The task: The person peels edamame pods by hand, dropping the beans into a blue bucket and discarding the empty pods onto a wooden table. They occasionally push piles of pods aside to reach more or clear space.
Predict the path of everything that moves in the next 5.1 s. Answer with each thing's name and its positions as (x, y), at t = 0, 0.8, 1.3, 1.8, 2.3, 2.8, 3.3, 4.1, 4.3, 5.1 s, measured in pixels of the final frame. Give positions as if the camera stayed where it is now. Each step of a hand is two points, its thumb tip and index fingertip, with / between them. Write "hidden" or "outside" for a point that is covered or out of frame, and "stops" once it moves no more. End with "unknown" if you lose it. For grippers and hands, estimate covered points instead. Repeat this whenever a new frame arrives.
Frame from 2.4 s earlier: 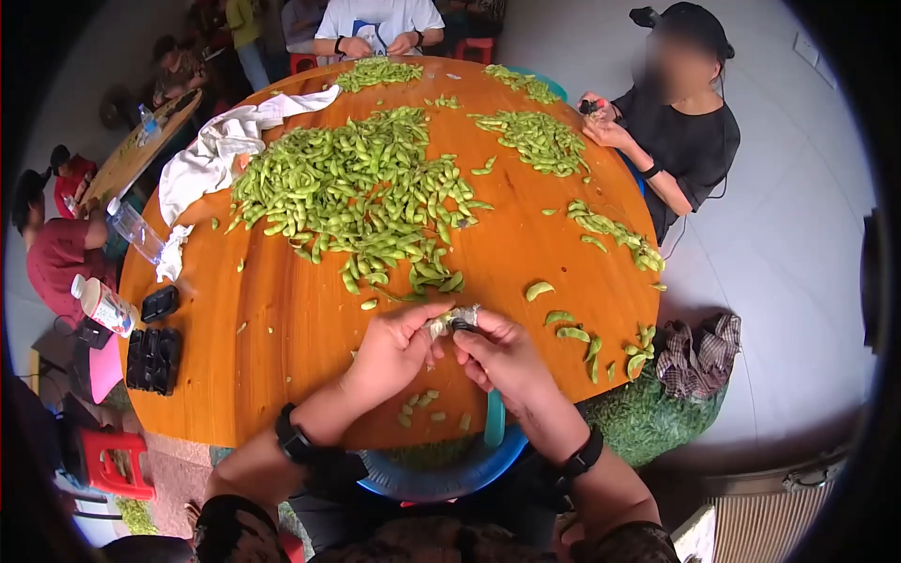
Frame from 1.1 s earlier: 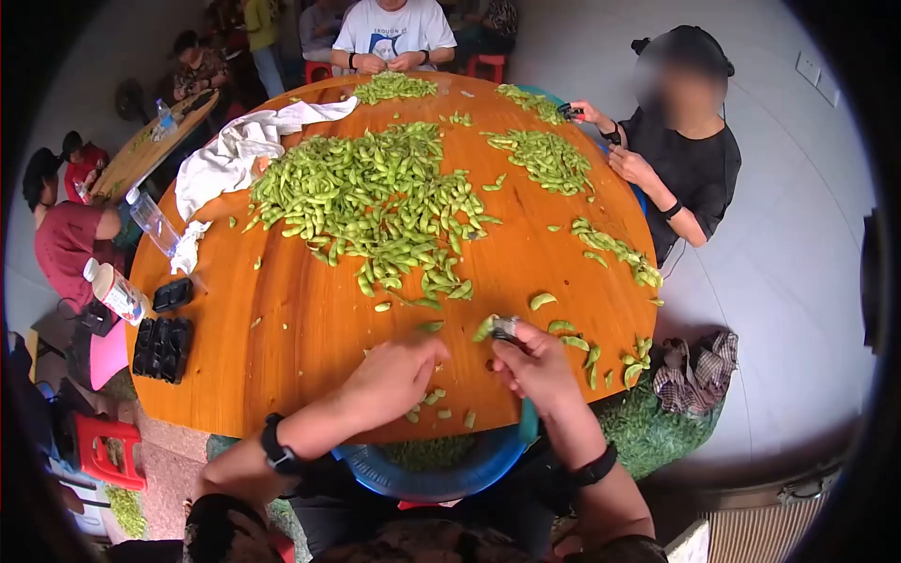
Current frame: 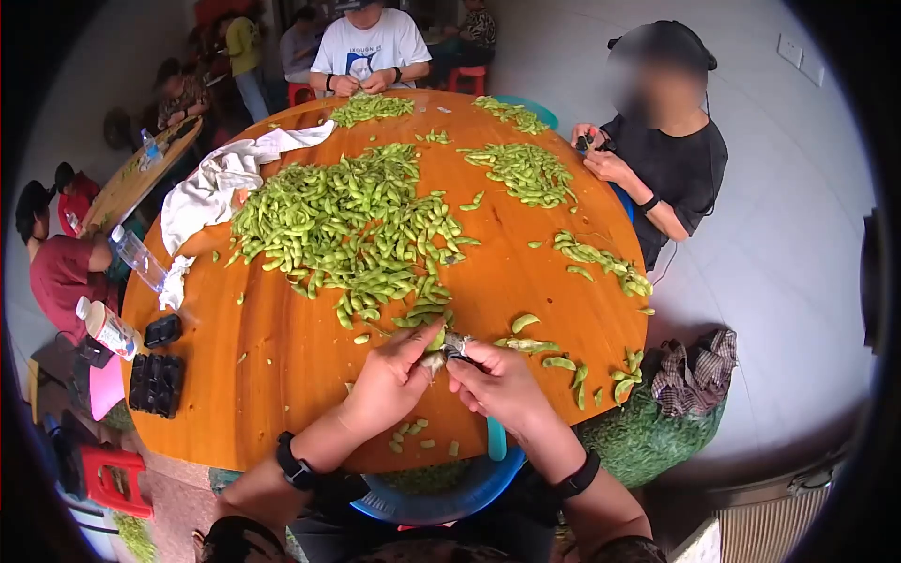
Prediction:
black peeling tool with teal handle: (476, 369) (472, 362) (455, 366) (496, 374) (540, 368) (472, 367) (462, 376) (465, 389) (464, 392) (473, 368)
green edamame pod: (438, 339) (436, 342) (422, 344) (461, 345) (509, 343) (509, 343) (509, 343) (509, 343) (509, 343) hidden
left hand: (426, 363)/(441, 325) (421, 345)/(443, 333) (413, 348)/(429, 337) (418, 376)/(444, 363) (399, 337)/(408, 325) (418, 358)/(428, 342) (415, 363)/(430, 342) (409, 366)/(435, 348) (422, 363)/(431, 342) (414, 355)/(420, 347)
right hand: (450, 364)/(446, 372) (452, 358)/(441, 358) (434, 367)/(423, 352) (479, 363)/(469, 360) (530, 369)/(528, 367) (451, 360)/(439, 356) (441, 371)/(435, 375) (447, 370)/(436, 367) (441, 368)/(435, 369) (457, 364)/(448, 354)

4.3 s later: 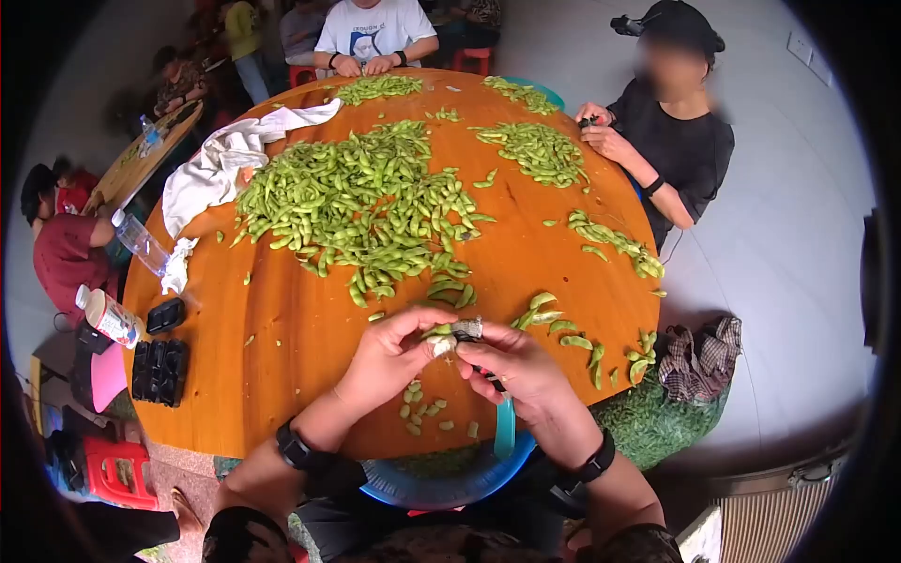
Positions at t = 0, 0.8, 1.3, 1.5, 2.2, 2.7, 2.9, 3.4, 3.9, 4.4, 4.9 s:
black peeling tool with teal handle: (487, 370) (496, 346) (497, 370) (529, 331) (470, 350) (474, 351) (483, 350) (478, 356) (546, 336) (496, 366) (492, 370)
green edamame pod: (441, 331) (449, 327) (449, 335) (492, 315) hidden hidden hidden hidden hidden hidden hidden
green edamame pod: hidden hidden hidden hidden hidden hidden hidden hidden (432, 335) (458, 344) (458, 345)
left hand: (443, 341)/(453, 319) (434, 333)/(440, 325) (437, 344)/(434, 338) (425, 329)/(430, 318) (424, 341)/(439, 324) (434, 354)/(456, 333) (423, 356)/(448, 331) (433, 352)/(452, 334) (426, 349)/(426, 334) (447, 352)/(462, 328) (450, 360)/(471, 331)
right hand: (463, 346)/(457, 347) (480, 342)/(470, 331) (480, 349)/(463, 340) (503, 333)/(499, 321) (459, 354)/(473, 352) (453, 361)/(465, 360) (466, 358)/(477, 359) (458, 364)/(469, 357) (541, 344)/(536, 322) (477, 363)/(465, 367) (474, 366)/(461, 361)

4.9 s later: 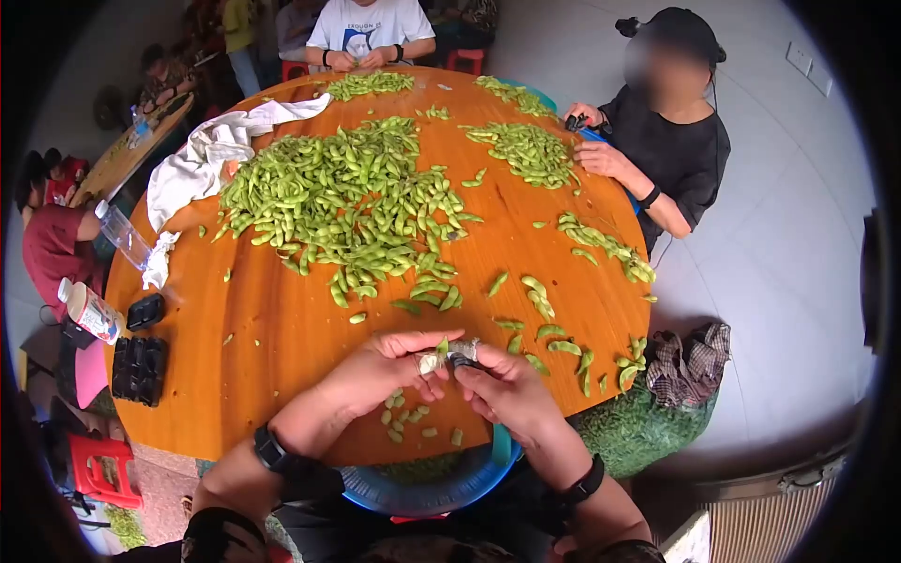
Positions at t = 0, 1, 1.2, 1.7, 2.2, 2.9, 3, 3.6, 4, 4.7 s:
black peeling tool with teal handle: (477, 376) (474, 370) (463, 372) (537, 332) (520, 336) (485, 363) (482, 363) (489, 360) (479, 359) (489, 346)
green edamame pod: (442, 349) (439, 344) (432, 352) (517, 351) hidden hidden hidden hidden hidden hidden
left hand: (434, 365)/(455, 334) (428, 352)/(450, 325) (420, 360)/(436, 342) (443, 312)/(439, 300) (450, 313)/(452, 301) (439, 347)/(460, 320) (439, 343)/(459, 319) (427, 312)/(442, 304) (437, 330)/(451, 316) (426, 320)/(446, 300)
right hand: (459, 371)/(446, 367) (453, 364)/(444, 358) (447, 374)/(437, 357) (530, 336)/(527, 334) (507, 337)/(502, 337) (469, 350)/(461, 352) (467, 347)/(460, 349) (475, 340)/(472, 339) (465, 352)/(454, 343) (462, 349)/(470, 355)

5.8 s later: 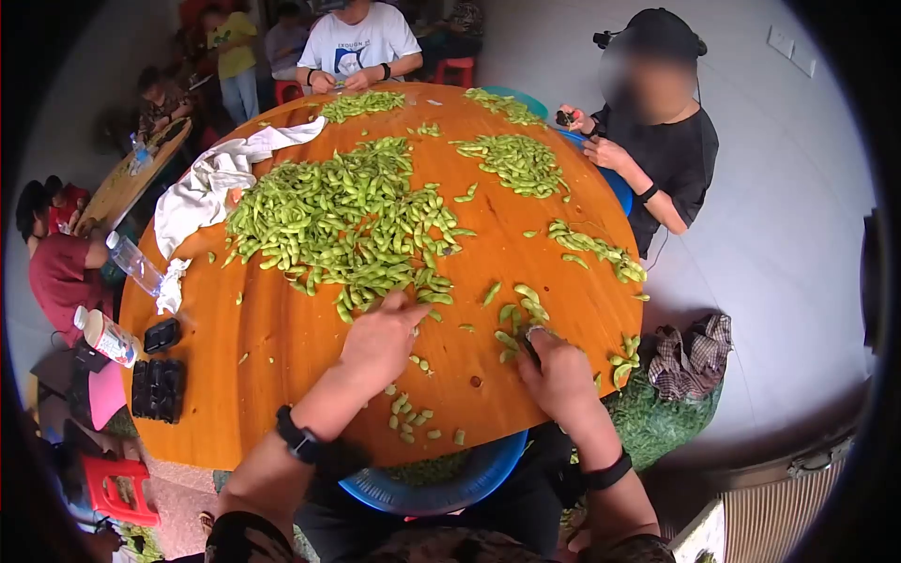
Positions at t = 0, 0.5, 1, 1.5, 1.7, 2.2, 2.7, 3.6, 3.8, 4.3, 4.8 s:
black peeling tool with teal handle: (531, 350) (564, 338) (503, 364) (557, 340) (528, 339) (492, 361) (478, 364) (483, 365) (475, 354) (468, 358) (472, 364)
green edamame pod: hidden (444, 298) (476, 324) hidden hidden hidden hidden hidden hidden hidden hidden
cluster of green edamame pods: hidden hidden hidden (445, 277) (463, 280) (459, 330) (449, 339) (454, 322) (444, 315) (450, 345) (461, 335)
left hand: (406, 331)/(420, 314) (435, 307)/(443, 292) (468, 338)/(481, 316) (423, 286)/(429, 280) (433, 300)/(443, 291) (443, 351)/(459, 324) (440, 352)/(448, 330) (433, 330)/(442, 322) (435, 340)/(438, 328) (427, 349)/(431, 328) (434, 336)/(438, 332)
right hand: (523, 359)/(535, 348) (560, 353)/(561, 334) (484, 354)/(476, 352) (550, 344)/(553, 336) (516, 344)/(512, 345) (474, 358)/(465, 356) (462, 362)/(455, 362) (465, 346)/(455, 344) (460, 347)/(452, 347) (453, 359)/(446, 352) (458, 351)/(449, 349)

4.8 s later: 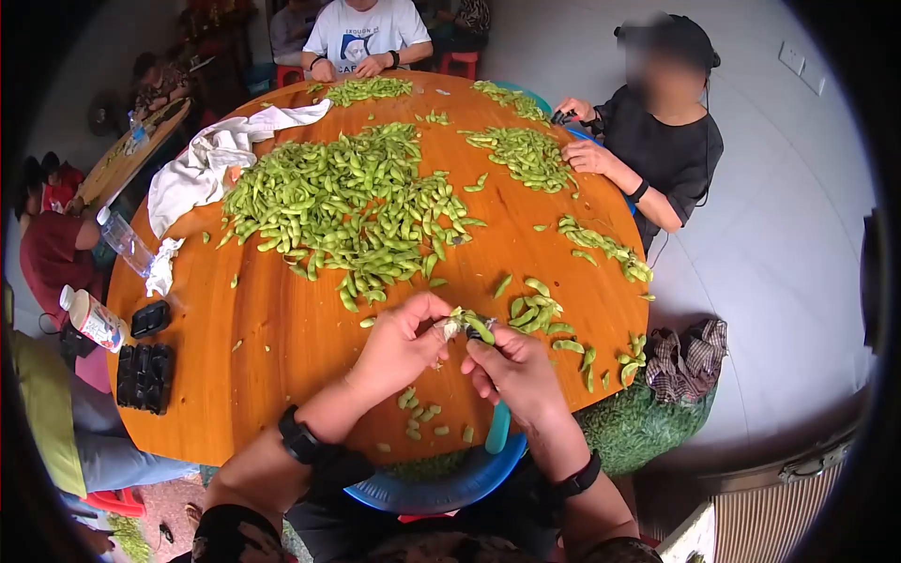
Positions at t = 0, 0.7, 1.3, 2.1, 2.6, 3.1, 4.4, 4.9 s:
black peeling tool with teal handle: (487, 358) (491, 348) (499, 363) (506, 368) (506, 362) (510, 367) (502, 376) (497, 373)
left hand: (447, 326)/(451, 322) (444, 320)/(449, 320) (448, 327)/(457, 331) (448, 343)/(459, 339) (444, 351)/(458, 346) (434, 343)/(439, 350) (459, 352)/(473, 323) (456, 346)/(470, 321)
right hand: (474, 343)/(464, 341) (473, 333)/(467, 326) (485, 338)/(474, 332) (491, 346)/(482, 337) (491, 347)/(482, 339) (493, 344)/(486, 337) (488, 353)/(478, 349) (483, 354)/(473, 354)

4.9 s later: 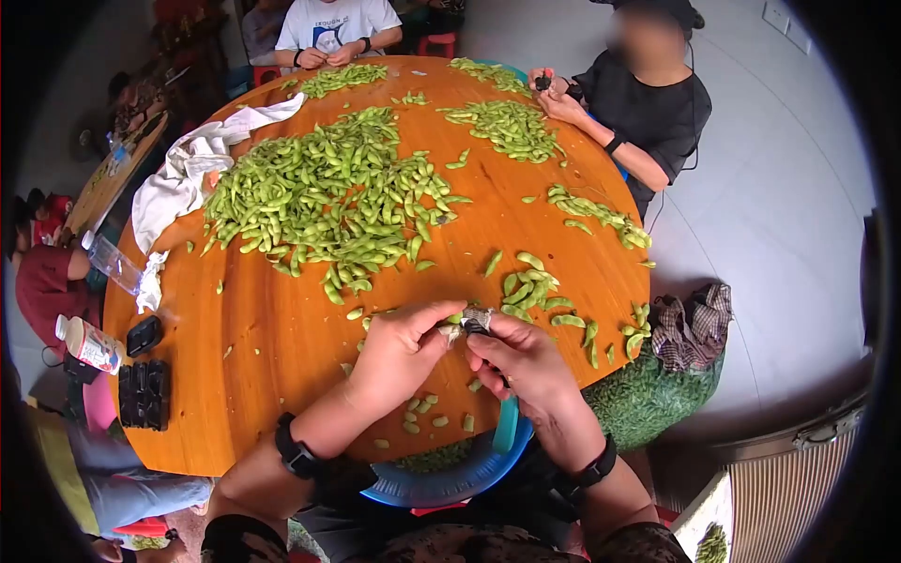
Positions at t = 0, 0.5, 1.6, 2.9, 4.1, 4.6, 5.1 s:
black peeling tool with teal handle: (491, 358) (498, 351) (498, 339) (497, 332) (571, 304) (516, 302) (500, 309)
left hand: (446, 331)/(458, 303) (436, 311)/(456, 301) (416, 303)/(432, 292) (452, 323)/(465, 298) (418, 277)/(412, 273) (418, 259)/(415, 250) (409, 266)/(416, 256)
right hand: (475, 338)/(464, 339) (476, 329)/(463, 324) (483, 325)/(473, 317) (468, 335)/(469, 339) (573, 315)/(560, 298) (504, 310)/(497, 309) (487, 316)/(474, 305)

